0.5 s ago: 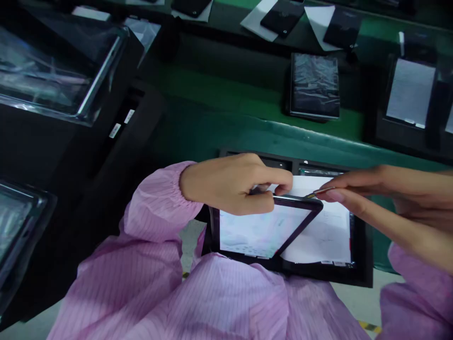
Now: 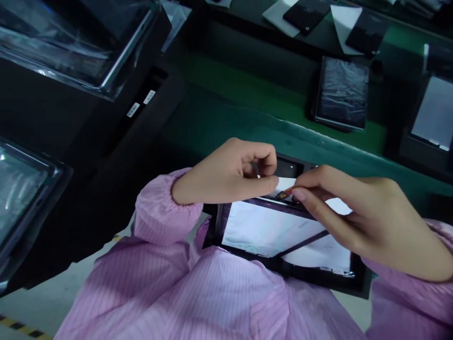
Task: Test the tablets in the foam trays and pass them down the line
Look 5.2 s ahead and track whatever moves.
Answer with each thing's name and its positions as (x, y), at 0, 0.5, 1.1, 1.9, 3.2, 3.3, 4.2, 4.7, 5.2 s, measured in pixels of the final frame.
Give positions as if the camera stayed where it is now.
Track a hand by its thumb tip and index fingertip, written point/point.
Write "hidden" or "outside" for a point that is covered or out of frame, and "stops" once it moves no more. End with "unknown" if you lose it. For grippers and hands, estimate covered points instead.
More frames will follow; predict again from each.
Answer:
black tablet with lit screen: (265, 225) (252, 226) (251, 227) (249, 225) (249, 227) (250, 228) (253, 225) (271, 211) (279, 173)
small thin orange-and-black tool: (285, 195) (272, 200) (270, 205) (272, 204) (273, 203) (274, 204) (270, 200) (370, 199) (420, 199)
left hand: (273, 185)/(264, 183) (269, 187)/(256, 191) (268, 187)/(257, 192) (270, 189)/(254, 191) (272, 187)/(257, 195) (276, 187)/(258, 196) (275, 180)/(258, 191) (254, 151)/(271, 177) (296, 112)/(278, 116)
right hand: (298, 196)/(299, 200) (291, 208)/(294, 220) (285, 209)/(281, 222) (280, 212)/(287, 218) (282, 213)/(278, 214) (282, 213)/(274, 210) (275, 208)/(276, 204) unknown

